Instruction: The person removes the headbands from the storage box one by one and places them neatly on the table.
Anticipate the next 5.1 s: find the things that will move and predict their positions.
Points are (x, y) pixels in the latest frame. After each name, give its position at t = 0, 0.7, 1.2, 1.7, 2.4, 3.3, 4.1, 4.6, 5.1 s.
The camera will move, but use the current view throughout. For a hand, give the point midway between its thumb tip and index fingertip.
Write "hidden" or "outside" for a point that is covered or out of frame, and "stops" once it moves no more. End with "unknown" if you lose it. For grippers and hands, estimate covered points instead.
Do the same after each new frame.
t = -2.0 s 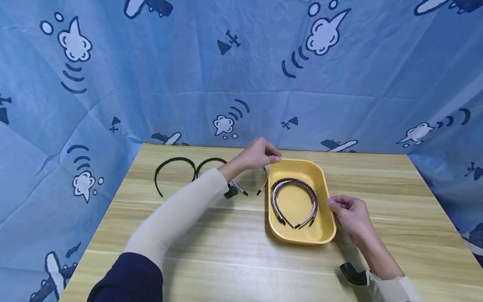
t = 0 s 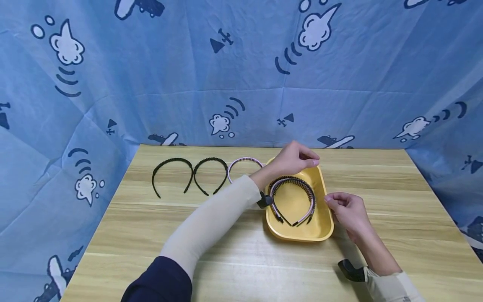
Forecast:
left hand: (327, 161) (321, 167) (313, 179) (313, 180) (313, 185) (314, 181) (313, 173) (312, 171) (305, 170)

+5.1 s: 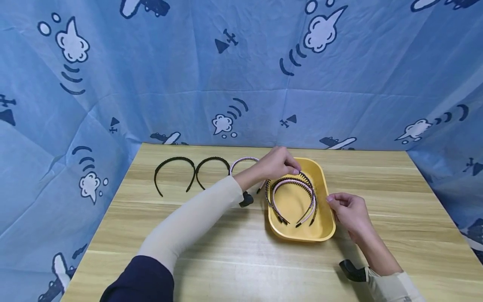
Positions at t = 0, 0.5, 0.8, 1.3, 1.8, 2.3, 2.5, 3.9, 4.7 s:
thin black toothed headband: (290, 192) (285, 194) (280, 196) (267, 198) (258, 199) (250, 202) (249, 203) (245, 217) (246, 220)
left hand: (308, 172) (305, 175) (299, 176) (287, 177) (278, 180) (270, 183) (269, 184) (265, 198) (267, 201)

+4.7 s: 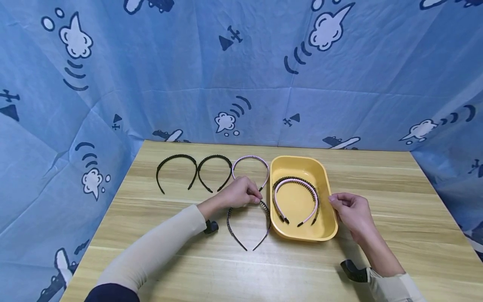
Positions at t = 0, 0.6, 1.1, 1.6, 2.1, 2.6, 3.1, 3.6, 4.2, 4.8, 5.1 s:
left hand: (269, 200) (269, 201) (268, 201) (268, 202) (268, 202) (269, 200) (274, 189) (279, 185) (285, 181) (293, 178) (300, 178)

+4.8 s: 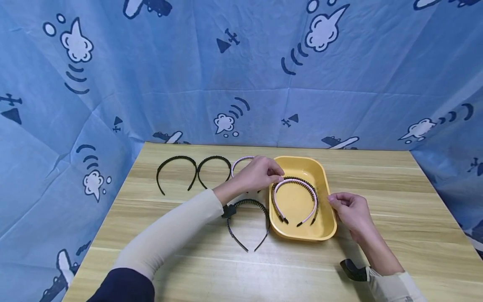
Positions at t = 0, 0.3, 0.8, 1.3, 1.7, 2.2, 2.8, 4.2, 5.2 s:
left hand: (291, 178) (298, 178) (307, 176) (315, 174) (322, 173) (331, 175) (331, 173) (311, 183) (312, 186)

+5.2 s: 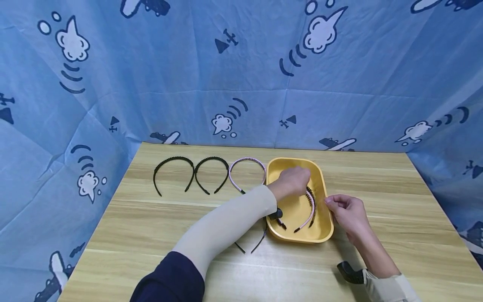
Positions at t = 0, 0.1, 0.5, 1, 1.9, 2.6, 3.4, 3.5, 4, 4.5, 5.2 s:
pink toothed headband: (292, 202) (292, 202) (291, 205) (292, 206) (295, 206) (291, 200) (284, 197) (283, 197) (274, 196) (268, 197) (256, 197)
left hand: (309, 188) (310, 187) (312, 188) (310, 187) (312, 185) (310, 181) (305, 177) (303, 177) (295, 176) (288, 177) (275, 177)

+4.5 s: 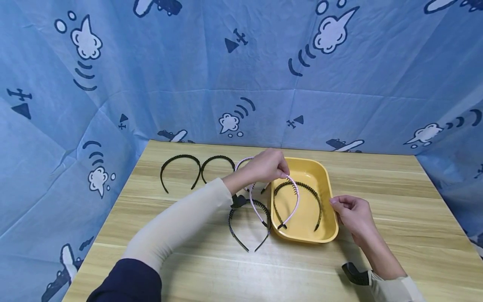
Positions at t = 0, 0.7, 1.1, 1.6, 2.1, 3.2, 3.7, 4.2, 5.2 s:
pink toothed headband: (275, 196) (262, 196) (253, 195) (245, 196) (236, 196) (215, 205) (209, 212) (208, 216) (207, 218)
left hand: (295, 177) (282, 176) (272, 177) (263, 176) (254, 176) (233, 186) (226, 191) (226, 196) (224, 197)

